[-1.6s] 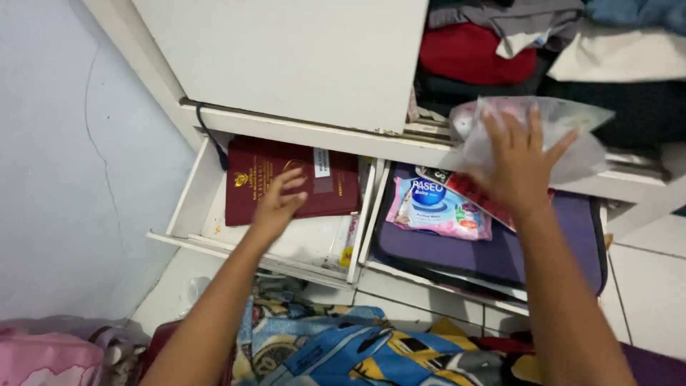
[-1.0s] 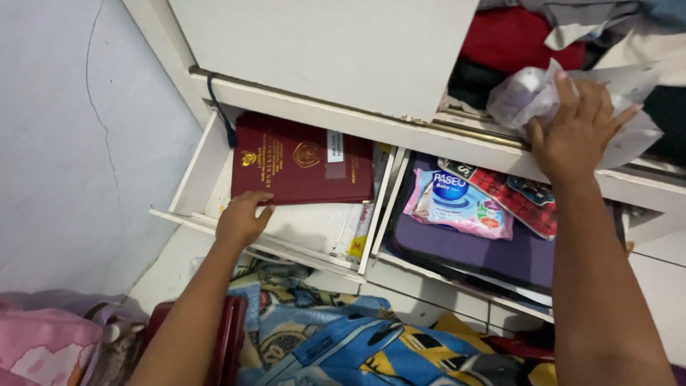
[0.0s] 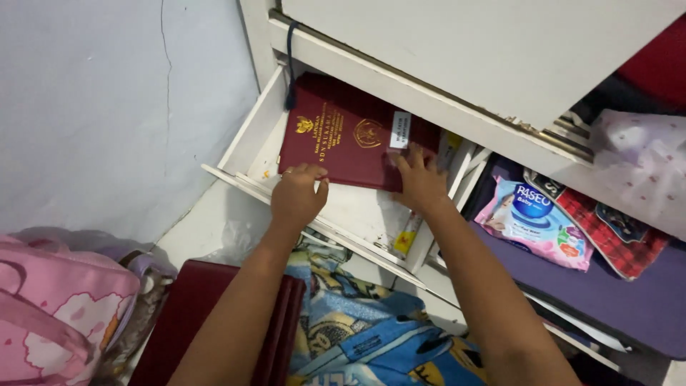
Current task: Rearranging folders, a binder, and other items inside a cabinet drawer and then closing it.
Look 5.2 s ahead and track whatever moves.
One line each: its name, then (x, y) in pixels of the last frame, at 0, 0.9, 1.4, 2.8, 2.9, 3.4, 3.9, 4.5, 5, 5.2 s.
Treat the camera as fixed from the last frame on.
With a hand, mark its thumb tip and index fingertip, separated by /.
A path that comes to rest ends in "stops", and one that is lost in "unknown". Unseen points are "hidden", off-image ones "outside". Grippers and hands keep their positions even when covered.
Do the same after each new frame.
maroon folder with gold lettering: (360, 135) (350, 147) (349, 151) (357, 149) (357, 147) (365, 136) (366, 136) (368, 137) (368, 131) (364, 135)
left hand: (326, 184)/(324, 177) (297, 156)/(267, 138) (297, 153)/(263, 143) (285, 135)/(258, 147) (287, 131)/(259, 144) (311, 130)/(279, 130) (325, 153)/(284, 120) (305, 151)/(300, 112) (309, 181)/(312, 127) (317, 144)/(302, 123)
right hand: (392, 199)/(392, 154) (377, 182)/(395, 165) (359, 209)/(381, 161) (362, 211)/(344, 191) (359, 206)/(346, 186) (363, 195)/(350, 171) (369, 194)/(350, 179) (366, 204)/(352, 183) (379, 181)/(402, 149) (389, 175)/(408, 150)

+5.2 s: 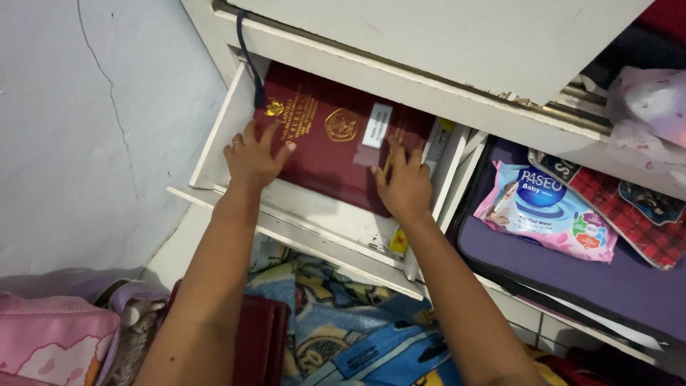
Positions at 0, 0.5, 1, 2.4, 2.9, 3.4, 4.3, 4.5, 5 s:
maroon folder with gold lettering: (341, 130) (329, 148) (323, 162) (321, 164) (322, 163) (323, 162) (331, 174) stops
stack of plain maroon folders: (252, 341) (252, 341) (252, 341) (252, 341) (252, 341) (252, 341) (252, 341) outside outside
left hand: (292, 144)/(275, 122) (291, 151)/(268, 128) (291, 150)/(270, 127) (289, 150)/(270, 128) (287, 148)/(265, 124) (289, 144)/(263, 119) (261, 295)/(246, 282) (267, 304)/(263, 292) (282, 306)/(264, 317)
right hand: (374, 170)/(393, 140) (370, 169)/(382, 138) (377, 148)/(403, 130) (416, 123)/(420, 127) (411, 124)/(415, 128) (393, 134)/(398, 131) (371, 245)/(363, 230) (370, 255)/(362, 238) (359, 272)/(348, 256)

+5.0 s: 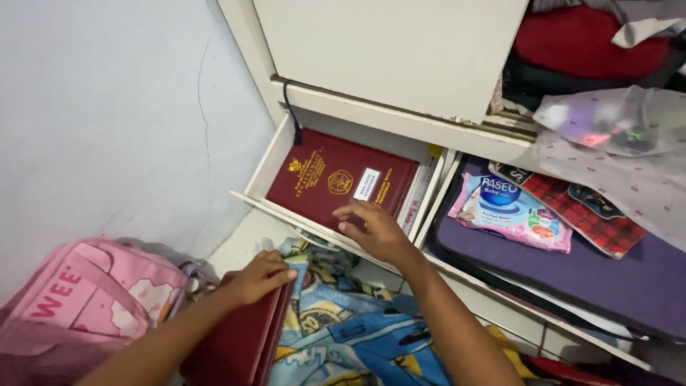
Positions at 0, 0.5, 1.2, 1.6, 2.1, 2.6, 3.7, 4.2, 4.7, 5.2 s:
stack of plain maroon folders: (244, 335) (250, 324) (283, 282) (271, 279) (272, 277) (318, 205) (345, 184) (341, 185) (327, 181) (324, 179)
left hand: (296, 274)/(284, 286) (289, 248)/(273, 268) (336, 184)/(328, 190) (220, 235)/(200, 239) (222, 236)/(205, 245) (288, 156)/(258, 149) (337, 222)/(337, 198) (344, 208)/(332, 195) (339, 201)/(329, 194) (338, 202)/(328, 194)
right hand: (340, 229)/(334, 219) (320, 249)/(316, 228) (309, 275)/(318, 223) (311, 269)/(321, 219) (303, 275)/(328, 207) (373, 203)/(381, 174) (380, 196)/(409, 162) (363, 229)/(365, 201) (388, 169)/(403, 150) (373, 166)/(393, 149)

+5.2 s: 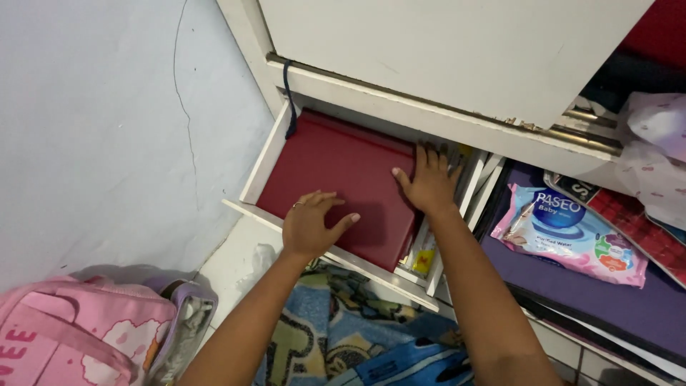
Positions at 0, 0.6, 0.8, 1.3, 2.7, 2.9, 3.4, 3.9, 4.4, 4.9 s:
stack of plain maroon folders: (341, 190) (338, 191) (336, 191) (360, 193) stops
translucent plastic bag of small items: (656, 145) (656, 145) (656, 145) (656, 145) (404, 188) (393, 191) (429, 198) (423, 196) (434, 183) (421, 201)
left hand: (356, 216)/(343, 203) (354, 217)/(339, 206) (351, 215)/(336, 206) (355, 214)/(340, 204) (471, 256)/(440, 209) (419, 200)/(399, 193) (435, 228)/(424, 175) (423, 224)/(433, 190) (445, 208)/(445, 183) (456, 211)/(464, 181)
right hand: (395, 167)/(417, 145) (389, 166)/(414, 148) (387, 183)/(400, 154) (569, 210)/(618, 129) (480, 209)/(499, 222) (454, 209)/(463, 203) (460, 233)/(461, 216) (424, 250)/(428, 236) (418, 270)/(423, 251) (446, 250)/(454, 244)

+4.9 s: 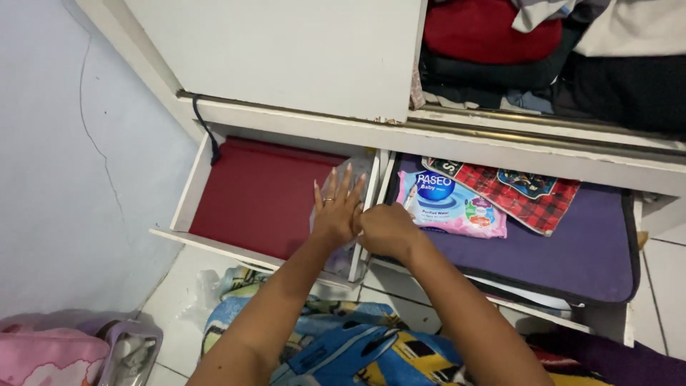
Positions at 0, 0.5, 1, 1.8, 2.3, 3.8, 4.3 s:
translucent plastic bag of small items: (345, 204) (342, 200) (342, 198) (343, 199) (343, 200) (333, 212) (331, 216)
red plaid notebook: (512, 191) (512, 191) (512, 191) (512, 191) (512, 191) (482, 183) (493, 181)
left hand: (361, 205)/(364, 178) (359, 205)/(367, 179) (358, 205)/(367, 180) (359, 201)/(369, 180) (361, 201)/(367, 187) (367, 203)/(357, 180) (393, 234)/(394, 207)
right hand: (355, 239)/(365, 234) (355, 249)/(361, 245) (355, 250)/(360, 249) (356, 249)/(362, 248) (356, 249)/(361, 249) (494, 205)/(491, 175) (501, 201)/(497, 179)

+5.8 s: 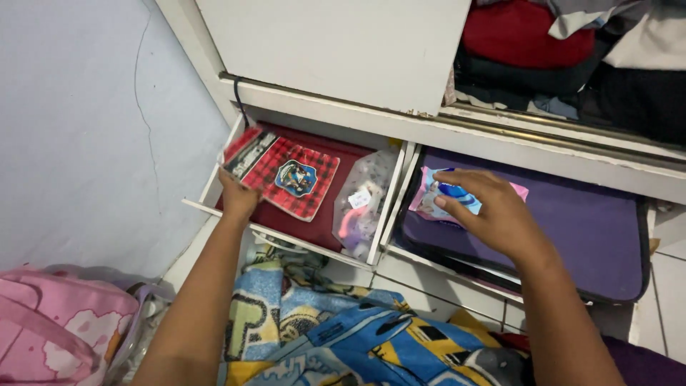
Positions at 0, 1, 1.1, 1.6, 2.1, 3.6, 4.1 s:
red plaid notebook: (284, 174) (272, 187) stops
pink Paseo baby wipes pack: (456, 198) (468, 197) (467, 196) (450, 190) (374, 188) (376, 156) (378, 157)
left hand: (264, 182)/(224, 160) (322, 202)/(324, 181) (324, 203)/(323, 180) (374, 226)/(379, 200) (368, 204)/(350, 185) (401, 189)/(396, 161) (390, 181)/(372, 158)
right hand: (441, 204)/(436, 180) (438, 227)/(435, 193) (443, 233)/(435, 190) (442, 224)/(456, 169) (419, 198)/(418, 179) (424, 201)/(431, 178) (425, 201)/(430, 178)

